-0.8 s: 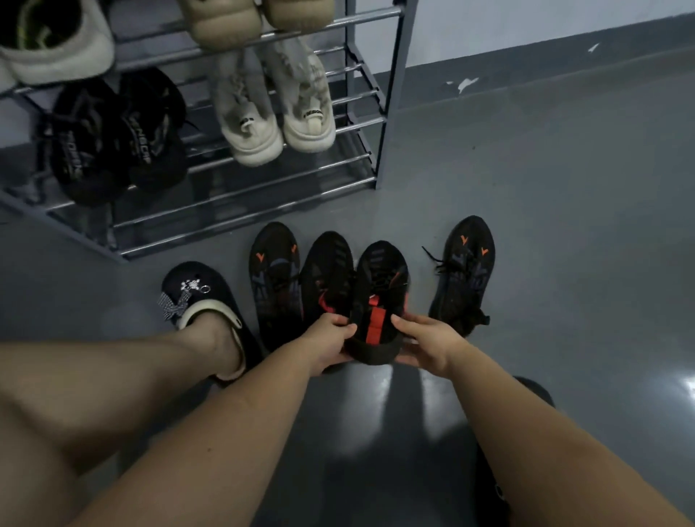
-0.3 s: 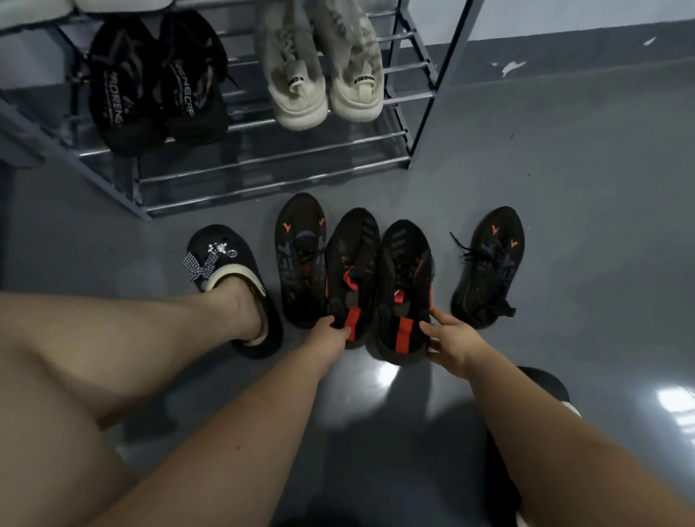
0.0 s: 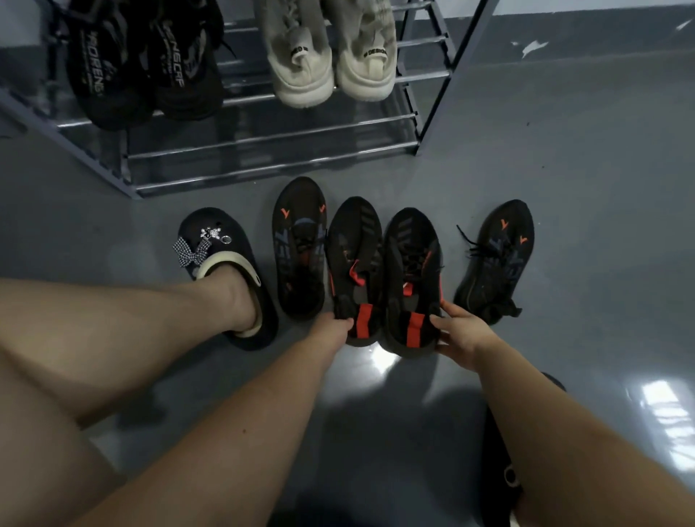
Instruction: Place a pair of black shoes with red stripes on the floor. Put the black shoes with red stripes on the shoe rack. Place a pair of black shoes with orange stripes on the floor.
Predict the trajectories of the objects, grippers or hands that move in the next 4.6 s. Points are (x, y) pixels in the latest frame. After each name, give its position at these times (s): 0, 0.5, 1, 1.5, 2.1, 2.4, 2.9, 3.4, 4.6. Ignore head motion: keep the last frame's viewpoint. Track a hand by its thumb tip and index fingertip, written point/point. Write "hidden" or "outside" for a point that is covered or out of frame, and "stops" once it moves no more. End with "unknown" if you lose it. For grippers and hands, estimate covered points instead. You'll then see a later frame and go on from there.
black shoe with red stripe: (356, 271) (363, 268) (375, 267) (296, 284) (183, 210) (167, 168) (174, 168) (167, 169) (163, 154)
black shoe with red stripe: (412, 280) (418, 280) (450, 268) (394, 271) (276, 213) (248, 168) (235, 164) (216, 160) (222, 145)
left hand: (351, 320)/(345, 319) (364, 313)/(358, 302) (364, 300)/(367, 292) (292, 319)/(301, 315) (202, 253)/(212, 253) (172, 199)/(185, 198) (170, 178)/(179, 180) (156, 164)/(165, 166) (416, 247)/(404, 209)
right hand: (429, 320)/(431, 297) (439, 317)/(431, 297) (473, 306)/(459, 279) (425, 308)/(410, 276) (308, 237)/(299, 222) (274, 181)/(266, 173) (252, 153)/(251, 144) (230, 146)/(225, 143) (457, 259)/(478, 218)

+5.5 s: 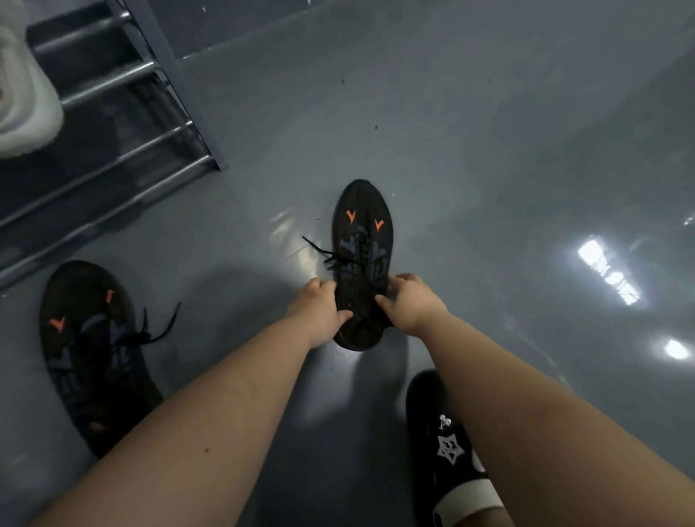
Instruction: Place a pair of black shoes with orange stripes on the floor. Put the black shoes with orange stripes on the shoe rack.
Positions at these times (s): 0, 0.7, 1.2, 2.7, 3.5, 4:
black shoe with orange marks: (98, 356) (98, 356) (97, 362) (72, 307) (82, 231) (97, 222)
black shoe with orange marks: (362, 264) (217, 278) (166, 312) (180, 264) (162, 195) (154, 188)
left hand: (352, 308)/(337, 287) (203, 342)/(189, 311) (64, 418)/(51, 405) (45, 392)/(58, 368) (25, 244)/(36, 242) (28, 213)/(39, 212)
right hand: (376, 294)/(380, 280) (239, 314)/(236, 282) (184, 348)/(185, 312) (195, 293)/(188, 260) (139, 174)/(141, 161) (115, 122)/(92, 124)

